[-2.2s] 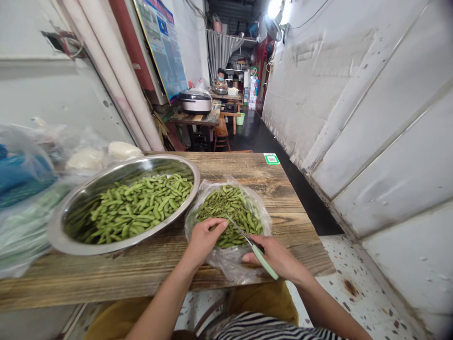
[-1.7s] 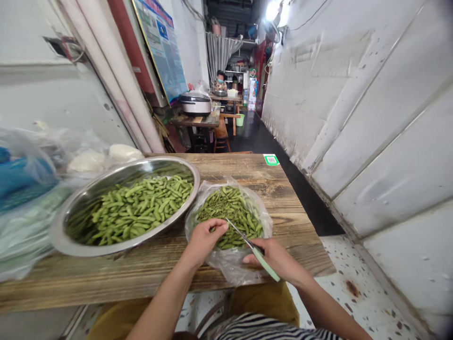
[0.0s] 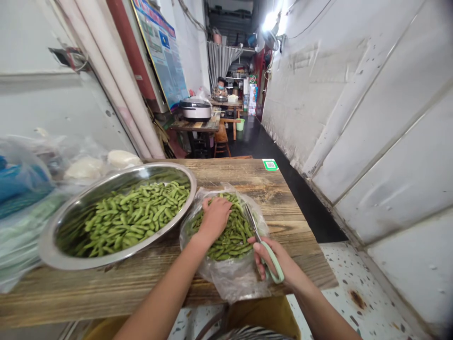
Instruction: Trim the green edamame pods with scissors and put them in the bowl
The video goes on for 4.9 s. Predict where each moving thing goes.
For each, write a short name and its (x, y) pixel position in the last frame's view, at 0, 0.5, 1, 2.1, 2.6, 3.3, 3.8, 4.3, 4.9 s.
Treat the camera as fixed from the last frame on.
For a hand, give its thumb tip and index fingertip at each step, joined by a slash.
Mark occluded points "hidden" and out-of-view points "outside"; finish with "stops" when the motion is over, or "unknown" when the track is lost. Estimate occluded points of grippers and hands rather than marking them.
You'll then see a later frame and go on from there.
scissors with pale green handles: (261, 243) (255, 250) (246, 253) (247, 255) (245, 255) (243, 256) (271, 238) (252, 251) (244, 255)
green edamame pod: hidden (223, 221) (222, 229) (223, 233) (211, 230) (216, 234) hidden hidden hidden
left hand: (230, 210)/(235, 207) (228, 221)/(228, 219) (226, 227)/(226, 229) (228, 232)/(227, 233) (216, 225)/(210, 225) (217, 229)/(209, 233) (239, 212)/(241, 210) (225, 223)/(224, 219) (225, 229)/(222, 230)
right hand: (253, 243)/(249, 244) (244, 252)/(242, 250) (233, 264)/(236, 259) (237, 267)/(239, 263) (235, 263)/(234, 257) (233, 263)/(237, 264) (266, 230)/(259, 237) (242, 257)/(241, 253) (231, 267)/(234, 261)

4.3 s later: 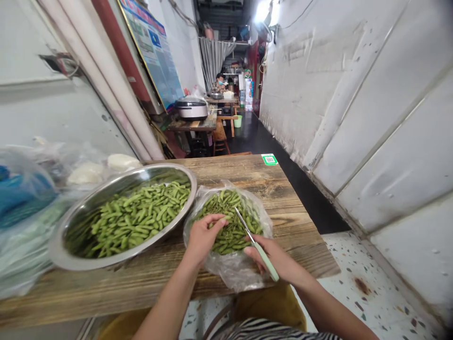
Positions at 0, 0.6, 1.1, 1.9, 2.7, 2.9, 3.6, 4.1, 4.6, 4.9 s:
green edamame pod: (224, 219) (222, 224) (229, 229) (218, 225) (194, 218) hidden hidden hidden hidden hidden
left hand: (227, 219)/(226, 215) (227, 224)/(224, 226) (232, 223)/(233, 228) (221, 221)/(219, 225) (193, 216)/(191, 216) (159, 199)/(150, 193) (209, 214)/(212, 212) (223, 227)/(228, 222) (224, 231)/(230, 231) (225, 232)/(229, 231)
right hand: (245, 250)/(244, 247) (235, 260)/(238, 255) (242, 249)/(242, 245) (239, 254)/(239, 247) (240, 254)/(243, 253) (243, 254)/(245, 253) (243, 255)/(245, 253) (241, 258)/(245, 250) (240, 261)/(246, 241) (242, 256)/(250, 252)

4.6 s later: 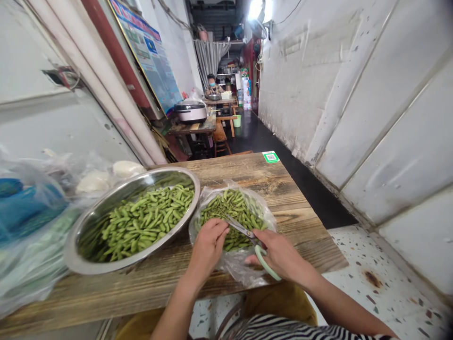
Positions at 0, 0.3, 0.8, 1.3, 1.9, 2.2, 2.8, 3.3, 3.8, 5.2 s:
scissors with pale green handles: (255, 242) (256, 243) (256, 247) (250, 248) (256, 243) (258, 244) (264, 233) (265, 239) (256, 247) (254, 246)
left hand: (229, 229)/(235, 230) (230, 231)/(235, 229) (221, 221)/(215, 224) (229, 227)/(222, 235) (189, 204)/(189, 200) (231, 201)/(233, 193) (225, 229)/(235, 224) (240, 230)/(244, 230) (233, 229)/(235, 238) (225, 225)/(218, 231)
right hand: (246, 259)/(252, 239) (249, 254)/(256, 250) (248, 254)/(246, 253) (240, 257)/(242, 255) (247, 251)/(249, 250) (251, 251)/(251, 250) (253, 237)/(255, 236) (256, 246)/(256, 242) (246, 263)/(249, 256) (244, 258)/(249, 258)

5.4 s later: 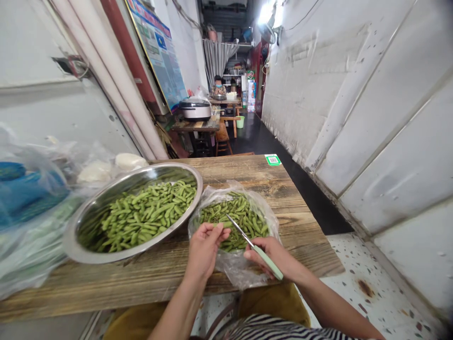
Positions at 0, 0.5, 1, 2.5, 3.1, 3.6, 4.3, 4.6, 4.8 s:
scissors with pale green handles: (253, 246) (260, 240) (256, 246) (255, 244) (262, 241) (258, 245) stops
green edamame pod: hidden hidden (228, 225) (212, 221) hidden hidden hidden hidden hidden
left hand: (219, 222)/(214, 226) (228, 222)/(231, 222) (233, 227)/(232, 226) (214, 218)/(209, 218) (228, 219)/(233, 223) (228, 222)/(230, 217) (233, 224)/(231, 219) (229, 219)/(223, 220) (230, 220)/(222, 223)
right hand: (244, 252)/(251, 256) (251, 244)/(249, 246) (246, 255)/(246, 251) (245, 250)/(249, 252) (251, 246)/(250, 245) (248, 254)/(247, 250) (246, 250)/(249, 253) (247, 251)/(246, 249) (246, 254)/(245, 250)

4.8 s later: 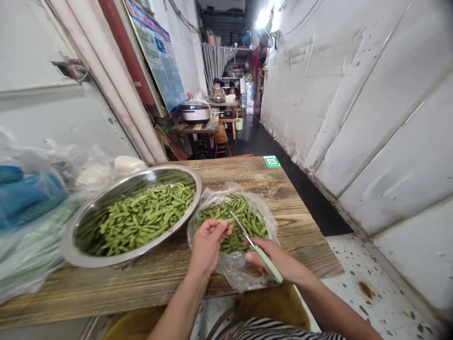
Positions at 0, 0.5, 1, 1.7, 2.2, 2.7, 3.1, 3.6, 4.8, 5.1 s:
green edamame pod: hidden hidden hidden hidden (227, 225) (223, 221) (218, 223) (224, 222) hidden hidden
left hand: (229, 222)/(221, 225) (233, 225)/(226, 231) (190, 212)/(181, 199) (221, 223)/(223, 220) (230, 226)/(232, 225) (229, 224)/(228, 218) (219, 216)/(224, 219) (223, 221)/(220, 220) (215, 229)/(217, 226) (223, 226)/(224, 223)
right hand: (245, 257)/(244, 252) (242, 258)/(243, 256) (248, 248)/(247, 246) (245, 253)/(245, 252) (242, 259)/(246, 254) (244, 256)/(251, 255) (245, 255)/(246, 252) (243, 255)/(242, 252) (246, 256)/(248, 256) (244, 265)/(245, 255)

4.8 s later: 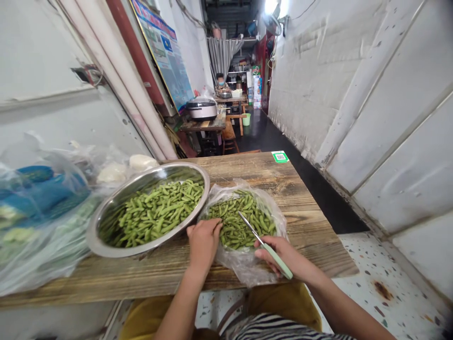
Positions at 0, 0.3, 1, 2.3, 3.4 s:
left hand: (223, 224)/(226, 222) (231, 221)/(233, 218) (232, 221)/(232, 222) (217, 207)/(217, 204) (240, 223)/(236, 219)

